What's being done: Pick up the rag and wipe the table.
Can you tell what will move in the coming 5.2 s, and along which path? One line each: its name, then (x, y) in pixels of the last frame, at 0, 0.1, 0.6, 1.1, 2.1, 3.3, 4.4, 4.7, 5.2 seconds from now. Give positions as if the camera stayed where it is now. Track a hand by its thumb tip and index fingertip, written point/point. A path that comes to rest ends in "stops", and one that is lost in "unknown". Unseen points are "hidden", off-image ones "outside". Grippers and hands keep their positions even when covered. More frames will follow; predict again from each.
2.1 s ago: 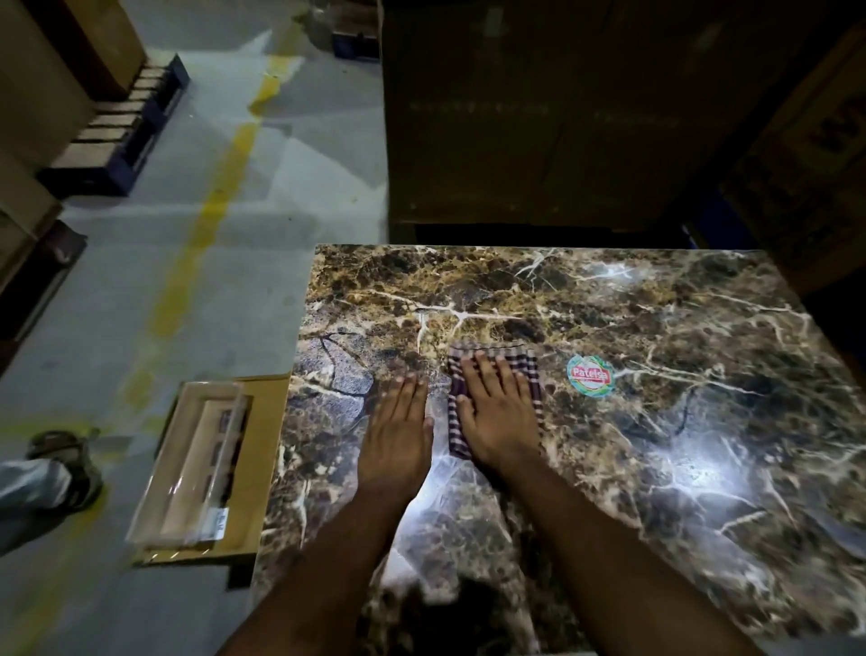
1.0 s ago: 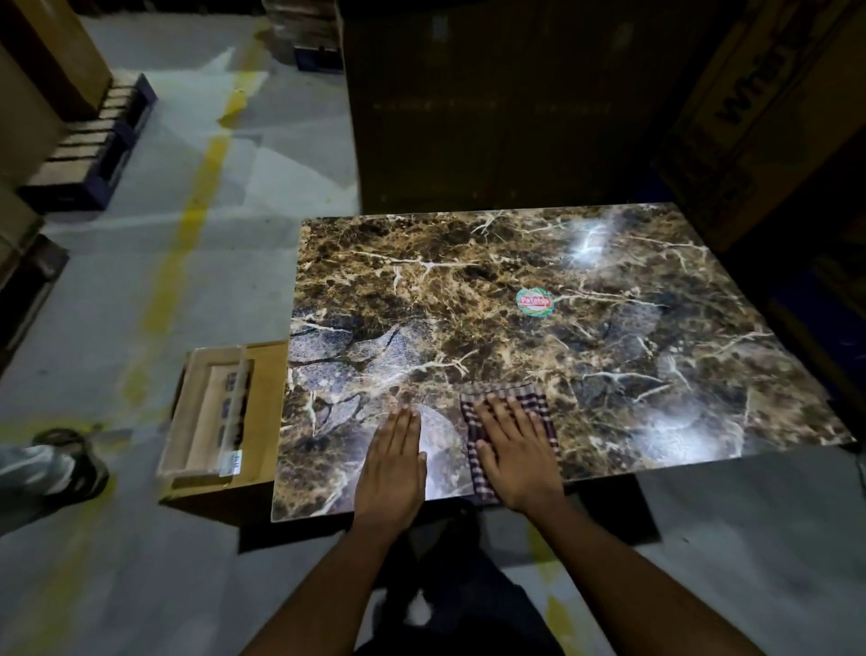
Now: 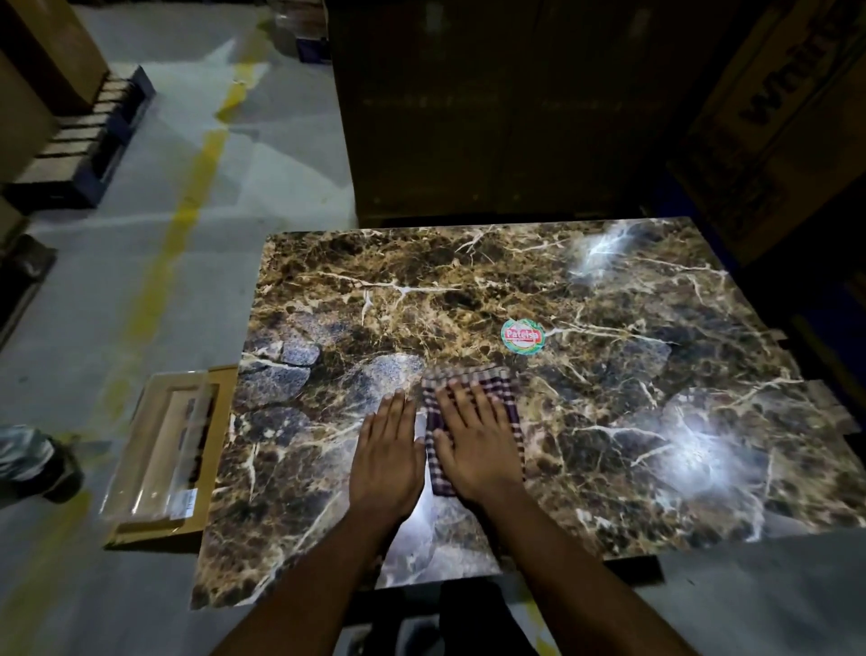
purple and white checkered rag: (474, 430) (481, 436) (495, 364) (474, 301) (501, 261) (541, 309) (555, 415) (574, 422) (586, 489)
left hand: (420, 433)/(408, 395) (422, 421)/(409, 385) (428, 363)/(414, 333) (427, 315)/(418, 288) (446, 261)/(437, 237) (482, 311)/(474, 284) (500, 396)/(489, 364) (512, 426)/(500, 390) (526, 471)/(519, 427)
right hand: (442, 430)/(446, 389) (451, 442)/(449, 400) (467, 362)/(466, 329) (446, 297)/(447, 270) (481, 260)/(476, 237) (517, 308)/(512, 282) (529, 417)/(521, 379) (544, 417)/(545, 380) (558, 494)/(549, 448)

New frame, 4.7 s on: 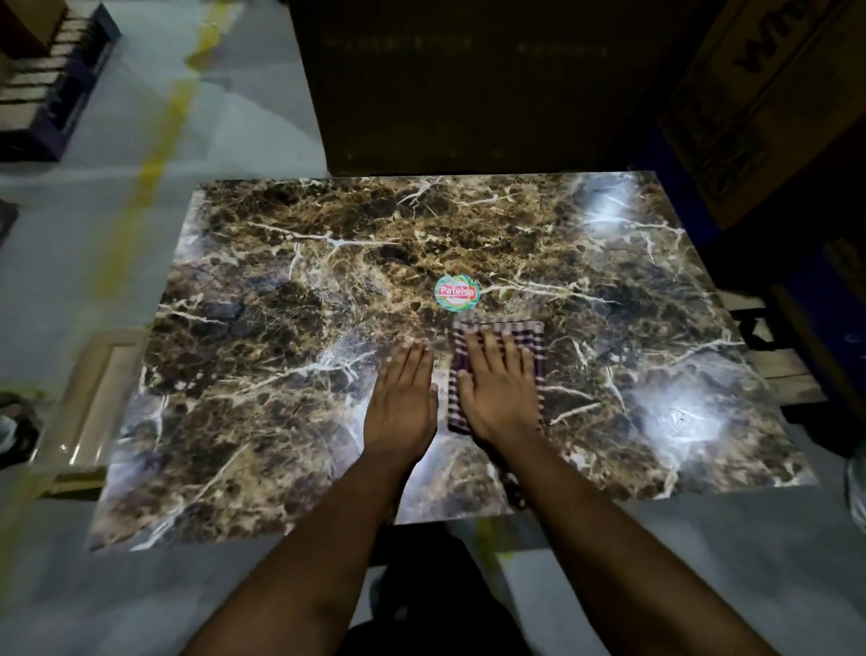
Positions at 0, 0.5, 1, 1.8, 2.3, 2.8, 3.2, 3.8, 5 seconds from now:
purple and white checkered rag: (497, 379) (499, 445) (568, 426) (571, 308) (545, 244) (527, 225) (530, 211) (594, 194) (630, 282)
left hand: (431, 382)/(424, 346) (440, 426)/(437, 382) (493, 386)/(485, 351) (493, 285)/(483, 257) (487, 253)/(482, 225) (486, 223)/(478, 199) (491, 213)/(482, 190) (541, 209)/(528, 188) (571, 290)/(559, 263)
right hand: (465, 373)/(473, 336) (468, 449)/(468, 404) (538, 426)/(534, 384) (545, 306)/(543, 273) (517, 238)/(518, 214) (503, 224)/(497, 199) (507, 214)/(500, 191) (572, 192)/(569, 171) (604, 277)/(605, 249)

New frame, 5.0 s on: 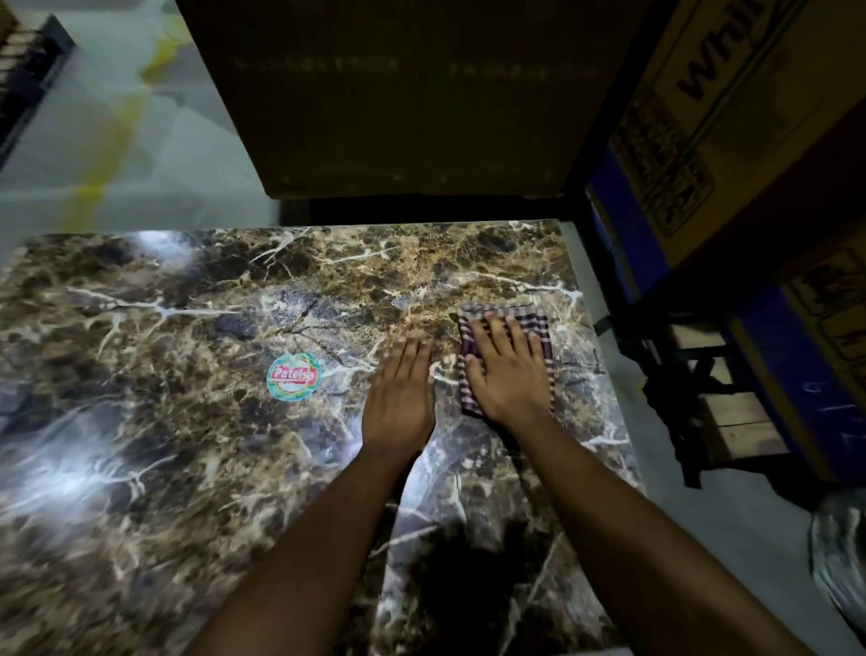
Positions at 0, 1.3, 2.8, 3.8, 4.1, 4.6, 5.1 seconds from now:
purple and white checkered rag: (505, 363) (507, 512) (574, 407) (540, 301) (516, 265) (555, 268) (565, 331)
left hand: (428, 376)/(420, 340) (435, 537)/(426, 483) (493, 438)/(474, 398) (483, 293)/(470, 263) (486, 283)/(474, 251) (508, 276)/(497, 246) (524, 338)/(511, 307)
right hand: (473, 357)/(481, 320) (465, 509)/(470, 451) (538, 405)/(537, 360) (508, 306)/(499, 273) (491, 263)/(484, 234) (532, 269)/(523, 238) (542, 334)/(533, 302)

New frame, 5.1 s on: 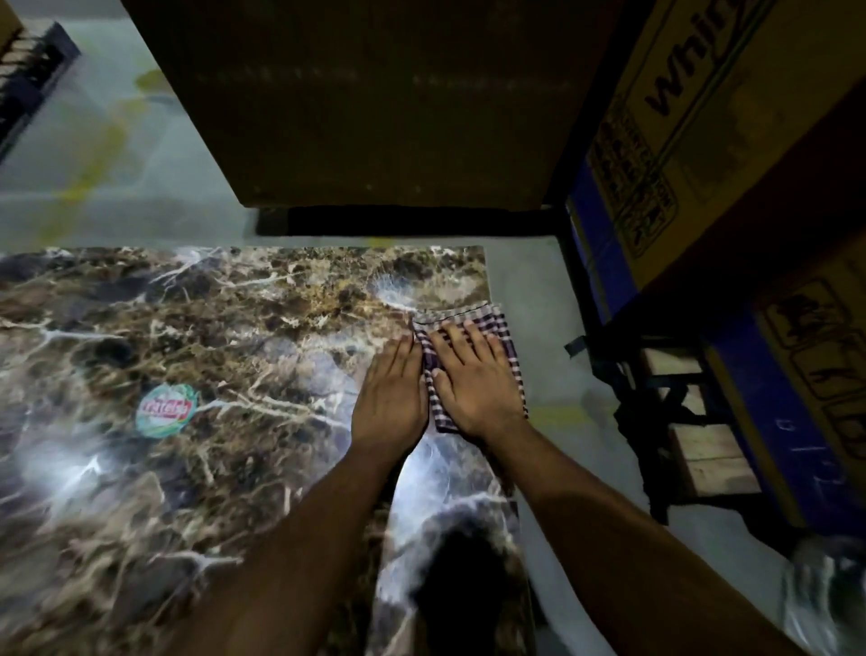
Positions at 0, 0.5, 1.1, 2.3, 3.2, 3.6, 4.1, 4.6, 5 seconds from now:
purple and white checkered rag: (468, 368) (492, 572) outside outside outside outside (74, 276) (332, 275) (461, 298)
left hand: (420, 375)/(412, 340) (417, 589)/(412, 531) outside outside outside outside outside (192, 353)/(198, 321) (367, 340)/(365, 307)
right hand: (440, 371)/(439, 334) (452, 572)/(456, 512) outside/(435, 633) outside outside outside (35, 275)/(47, 244) (304, 268)/(317, 239) (432, 289)/(450, 260)

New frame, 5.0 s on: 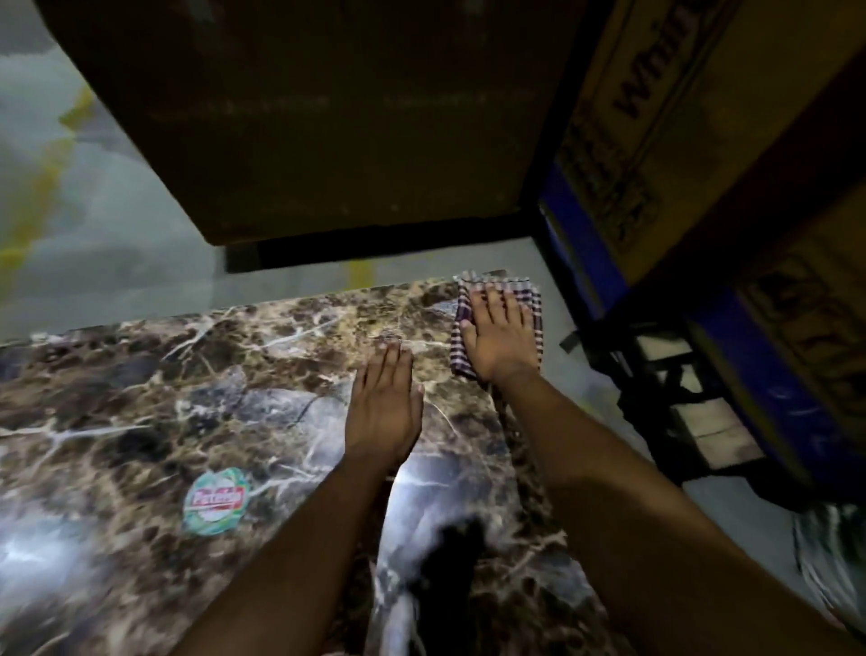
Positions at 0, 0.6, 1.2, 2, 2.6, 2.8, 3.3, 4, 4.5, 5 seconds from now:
purple and white checkered rag: (497, 327) (587, 615) outside hidden hidden hidden hidden hidden hidden hidden
left hand: (416, 386)/(405, 352) (449, 643)/(440, 574) outside unknown
right hand: (468, 322)/(478, 290) (579, 614)/(603, 557) outside unknown

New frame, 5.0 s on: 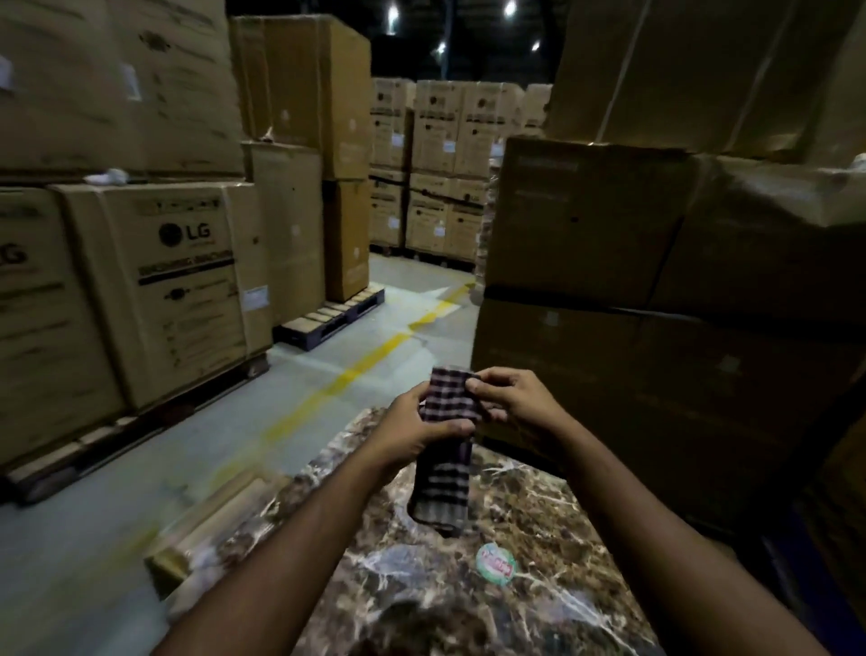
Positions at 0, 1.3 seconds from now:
purple and white checkered rag: (445, 450) (226, 496)
left hand: (472, 429)/(462, 388) (201, 521)/(202, 516)
right hand: (468, 386)/(466, 391) (251, 476)/(259, 483)

